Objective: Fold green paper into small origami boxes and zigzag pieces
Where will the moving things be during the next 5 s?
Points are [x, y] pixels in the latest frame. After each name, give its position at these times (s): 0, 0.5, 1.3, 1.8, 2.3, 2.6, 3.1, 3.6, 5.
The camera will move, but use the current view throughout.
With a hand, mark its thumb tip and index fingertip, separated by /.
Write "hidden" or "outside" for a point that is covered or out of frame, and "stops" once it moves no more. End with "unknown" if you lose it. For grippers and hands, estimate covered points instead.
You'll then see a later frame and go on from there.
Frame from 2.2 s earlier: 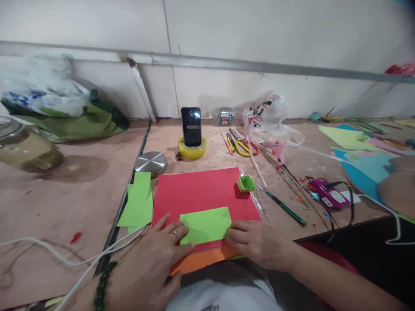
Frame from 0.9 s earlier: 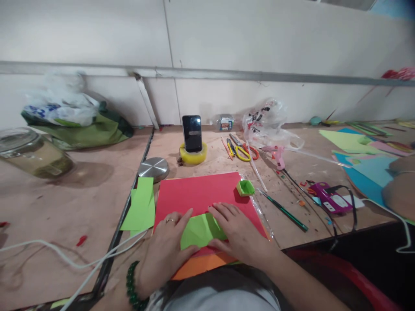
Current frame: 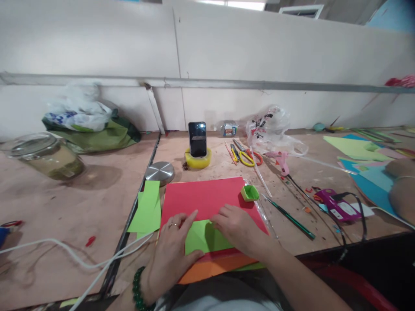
green origami paper square: [207, 237] [211, 236] [211, 241] [207, 234] [205, 224] [205, 225] [203, 230] [209, 237] [211, 226]
left hand: [194, 247]/[196, 213] [190, 242]/[195, 211] [179, 250]/[198, 241] [181, 255]/[194, 254] [182, 239]/[195, 230] [172, 256]/[195, 244] [183, 244]/[184, 218] [196, 259]/[207, 252] [186, 254]/[191, 245]
right hand: [216, 223]/[213, 224] [220, 225]/[216, 214] [227, 241]/[217, 242] [225, 243]/[220, 244] [225, 223]/[218, 215] [227, 237]/[221, 235] [243, 229]/[232, 232] [234, 239]/[217, 240] [244, 239]/[234, 238]

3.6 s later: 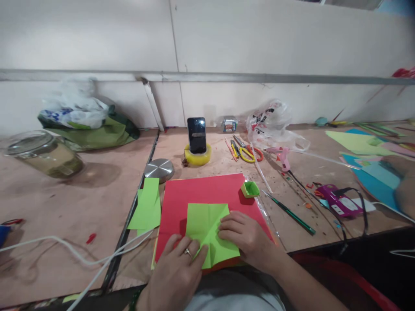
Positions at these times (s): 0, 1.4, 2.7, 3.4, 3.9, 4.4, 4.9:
green origami paper square: [209, 233] [211, 222] [214, 231] [208, 221] [207, 223] [209, 226] [203, 225]
left hand: [196, 255]/[207, 248] [186, 250]/[191, 241] [188, 243]/[199, 244] [181, 247]/[201, 240] [190, 236]/[191, 215] [184, 241]/[200, 232] [184, 251]/[195, 238]
right hand: [234, 235]/[217, 237] [244, 235]/[234, 234] [238, 229]/[225, 228] [232, 234]/[223, 232] [247, 226]/[233, 226] [222, 243]/[216, 244] [212, 233]/[213, 236]

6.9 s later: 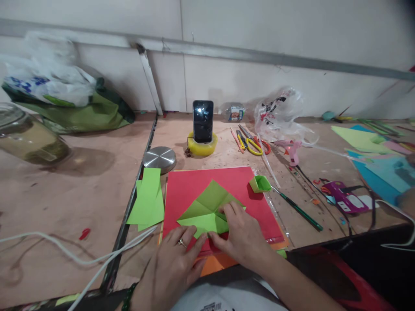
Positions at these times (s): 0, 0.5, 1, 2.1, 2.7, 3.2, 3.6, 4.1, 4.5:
left hand: [198, 248]/[206, 236] [201, 245]/[204, 236] [203, 237]/[210, 230] [189, 225]/[206, 219] [199, 257]/[209, 246] [199, 255]/[212, 244] [199, 252]/[211, 243] [201, 252]/[209, 243] [214, 246]/[210, 245]
right hand: [215, 228]/[220, 217] [242, 223]/[240, 216] [247, 224]/[239, 218] [228, 234]/[219, 234] [221, 227]/[225, 231] [220, 224]/[223, 227] [222, 224]/[224, 227] [236, 223]/[226, 207] [247, 226]/[230, 209]

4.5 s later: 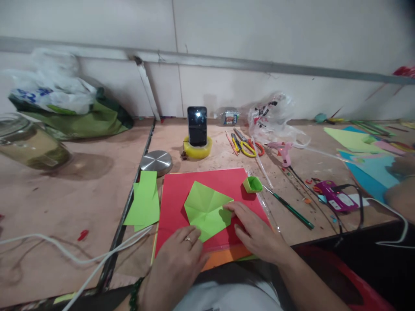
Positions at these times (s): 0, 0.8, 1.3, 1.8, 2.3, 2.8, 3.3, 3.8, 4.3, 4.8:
left hand: [207, 245]/[204, 244] [200, 236]/[206, 237] [185, 221]/[190, 227] [176, 218]/[187, 223] [182, 247]/[200, 234] [181, 250]/[199, 235] [182, 250]/[199, 239] [185, 248]/[199, 237] [185, 249]/[199, 237] [184, 251]/[202, 236]
right hand: [240, 225]/[223, 209] [243, 224]/[226, 214] [228, 231]/[214, 228] [224, 233]/[213, 226] [217, 230]/[211, 236] [211, 218]/[216, 221] [212, 218]/[216, 221] [212, 218]/[216, 221] [211, 217]/[216, 221] [213, 224]/[212, 209]

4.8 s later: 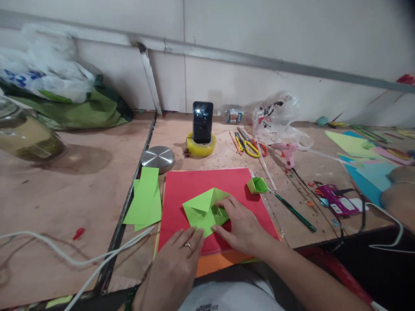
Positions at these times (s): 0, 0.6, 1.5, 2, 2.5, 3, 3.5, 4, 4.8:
left hand: [187, 253]/[205, 237] [199, 236]/[207, 230] [199, 244]/[207, 234] [196, 255]/[205, 248] [197, 252]/[207, 244] [198, 252]/[208, 244] [199, 252]/[209, 246] [201, 249]/[211, 240] [204, 221]/[204, 223]
right hand: [217, 225]/[215, 209] [239, 219]/[228, 211] [223, 237]/[216, 239] [214, 223]/[218, 226] [214, 220]/[217, 223] [215, 221]/[219, 224] [215, 226]/[217, 216] [217, 232]/[222, 215] [226, 221]/[221, 217]

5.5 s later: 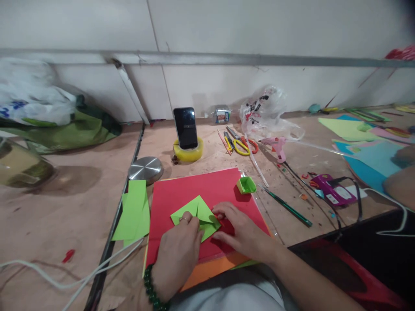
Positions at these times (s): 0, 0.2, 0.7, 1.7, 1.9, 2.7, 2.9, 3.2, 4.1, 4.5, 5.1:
green origami paper square: [197, 217] [197, 217] [195, 218] [196, 224] [194, 217] [187, 210] [180, 192] [184, 201] [191, 220] [198, 215] [199, 213]
left hand: [195, 228]/[196, 232] [194, 229]/[196, 232] [184, 240]/[203, 225] [184, 265]/[194, 257] [192, 250]/[199, 241] [192, 232]/[197, 206] [186, 193]/[191, 186] [183, 196]/[191, 193] [187, 200]/[193, 209] [190, 204]/[191, 203] [190, 254]/[193, 231]
right hand: [215, 232]/[211, 217] [216, 227]/[212, 224] [220, 224]/[213, 220] [223, 236]/[216, 239] [212, 242]/[203, 240] [204, 207]/[196, 205] [193, 190]/[193, 174] [189, 196]/[189, 195] [195, 187]/[200, 194] [191, 192]/[199, 196] unknown

